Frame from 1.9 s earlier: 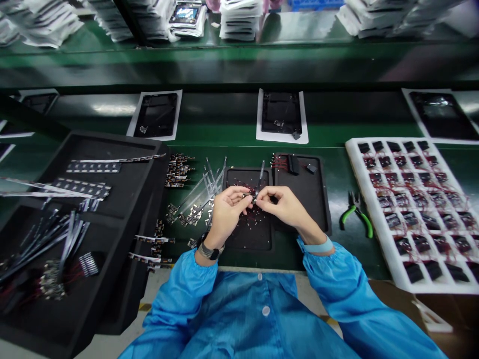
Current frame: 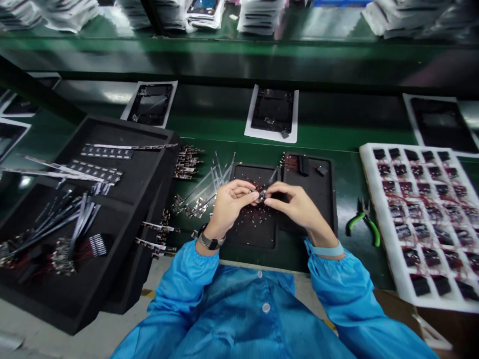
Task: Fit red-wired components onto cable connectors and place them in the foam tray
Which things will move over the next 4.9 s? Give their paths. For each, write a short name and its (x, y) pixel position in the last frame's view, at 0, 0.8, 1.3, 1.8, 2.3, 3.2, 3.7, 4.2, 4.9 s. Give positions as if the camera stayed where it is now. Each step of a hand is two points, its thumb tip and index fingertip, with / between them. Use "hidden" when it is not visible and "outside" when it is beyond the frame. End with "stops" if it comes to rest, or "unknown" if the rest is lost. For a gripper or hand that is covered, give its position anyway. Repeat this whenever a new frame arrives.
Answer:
flat ribbon cable with small connector board: (268, 185) (244, 176) (249, 178) (250, 179) (257, 183) (265, 196) stops
left hand: (259, 194)/(253, 188) (238, 181)/(235, 176) (241, 183)/(238, 177) (242, 184)/(239, 178) (250, 190)/(242, 177) (261, 208)/(262, 202) (261, 208)/(264, 205) stops
right hand: (267, 199)/(266, 197) (275, 205)/(271, 204) (273, 206)/(271, 205) (267, 208)/(266, 205) (270, 202)/(265, 202) (267, 211)/(266, 214) stops

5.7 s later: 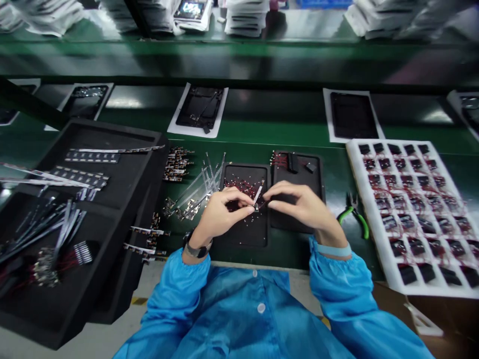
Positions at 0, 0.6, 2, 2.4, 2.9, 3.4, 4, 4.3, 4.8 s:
flat ribbon cable with small connector board: (257, 197) (368, 116) (309, 112) stops
flat ribbon cable with small connector board: hidden hidden hidden (197, 243) (257, 160) (268, 169) (268, 173) stops
left hand: (253, 207)/(254, 206) (375, 104)/(382, 99) (192, 245)/(185, 231) (198, 244)/(197, 242) (248, 182)/(239, 179) (258, 184)/(250, 179) (260, 185)/(252, 181) stops
right hand: (271, 201)/(267, 198) (312, 170)/(310, 168) (294, 171)/(295, 168) (260, 183)/(261, 185) (261, 186)/(259, 187) (260, 189)/(259, 192) (262, 192)/(261, 197) stops

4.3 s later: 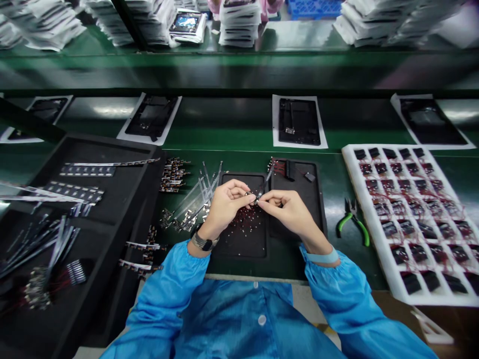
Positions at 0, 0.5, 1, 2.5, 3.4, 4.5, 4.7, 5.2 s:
flat ribbon cable with small connector board: (264, 182) (263, 183) (264, 185) (226, 155) (210, 158) (223, 185) (204, 193) (215, 211)
left hand: (257, 197)/(249, 191) (257, 198)/(249, 193) (258, 198)/(249, 193) (213, 173)/(205, 169) (203, 168)/(198, 165) (225, 185)/(229, 180) (203, 186)/(204, 177) (220, 190)/(219, 183)
right hand: (258, 203)/(259, 208) (258, 202)/(259, 208) (258, 203)/(258, 208) (249, 213)/(244, 209) (222, 201)/(222, 204) (241, 204)/(241, 205) (242, 205)/(242, 207) (242, 214)/(245, 217)

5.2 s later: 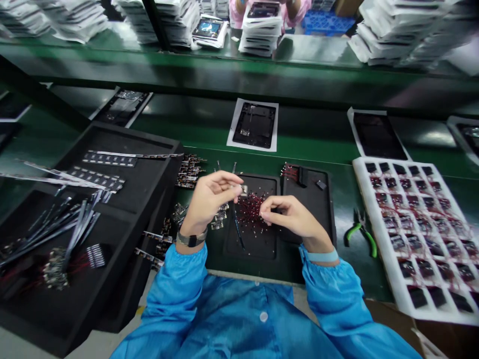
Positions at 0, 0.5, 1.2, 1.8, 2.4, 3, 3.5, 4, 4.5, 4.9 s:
flat ribbon cable with small connector board: (237, 209) (243, 218) (240, 223) (240, 222) (240, 221) (242, 219) (339, 131) (333, 146) (318, 136) (318, 136)
left hand: (243, 190)/(241, 183) (258, 206)/(258, 203) (258, 209)/(259, 208) (258, 208)/(258, 206) (260, 209)/(258, 207) (256, 206)/(256, 204) (342, 132)/(357, 119) (349, 140)/(342, 140) (251, 151)/(250, 150) (209, 223)/(210, 212)
right hand: (260, 215)/(262, 218) (259, 213)/(261, 217) (259, 214)/(262, 218) (258, 212)/(259, 216) (257, 213)/(257, 216) (267, 212)/(261, 211) (318, 184)/(317, 183) (338, 185)/(328, 181) (334, 185)/(329, 190) (305, 191)/(302, 187)

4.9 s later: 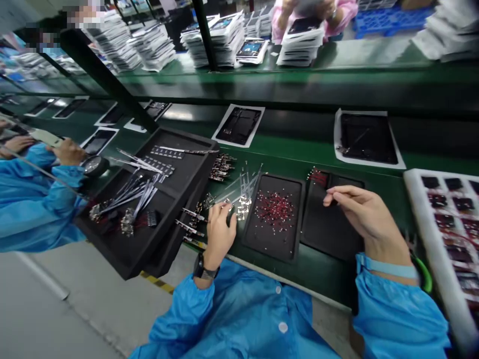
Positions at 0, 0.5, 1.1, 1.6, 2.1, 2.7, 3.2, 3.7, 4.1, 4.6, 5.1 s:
flat ribbon cable with small connector board: hidden (246, 197) (300, 196) (304, 194) (302, 195) (301, 199) (298, 200) (298, 200) (295, 174) (281, 180) (281, 181)
left hand: (233, 214)/(235, 204) (243, 203)/(247, 204) (295, 204)/(293, 201) (294, 206)/(293, 203) (294, 208)/(292, 206) (295, 212)/(290, 211) (292, 213)/(288, 210) (290, 207)/(288, 204) (272, 188)/(269, 182) (270, 185)/(269, 179) (271, 184)/(270, 180)
right hand: (332, 195)/(329, 192) (301, 205)/(298, 208) (298, 208)/(295, 212) (297, 211)/(297, 216) (295, 214)/(297, 220) (293, 216)/(292, 220) (290, 216)/(291, 220) (297, 211)/(292, 213) (293, 230)/(288, 228) (294, 216)/(292, 217) (295, 210)/(294, 198)

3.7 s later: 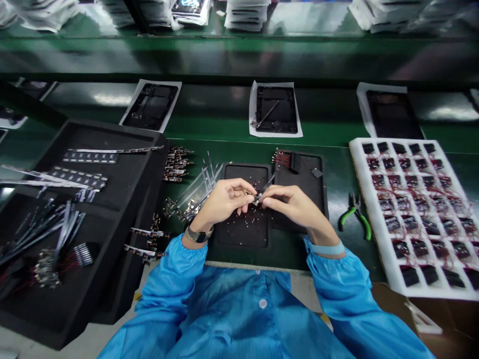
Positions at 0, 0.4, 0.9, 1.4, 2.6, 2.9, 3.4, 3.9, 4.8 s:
flat ribbon cable with small connector board: (264, 188) (256, 162) (242, 171) (243, 171) (241, 189) (251, 199) (254, 205) (255, 206) (254, 210)
left hand: (256, 199)/(254, 194) (234, 182)/(230, 175) (231, 179)/(230, 172) (232, 178)/(231, 172) (237, 183)/(235, 170) (249, 200)/(256, 192) (253, 204)/(257, 200) (252, 204)/(257, 201) (253, 207)/(255, 205)
right hand: (264, 200)/(260, 202) (264, 217)/(259, 216) (263, 204)/(261, 206) (262, 201)/(260, 186) (259, 202)/(256, 202) (257, 207)/(257, 211) (257, 210)/(259, 215) stops

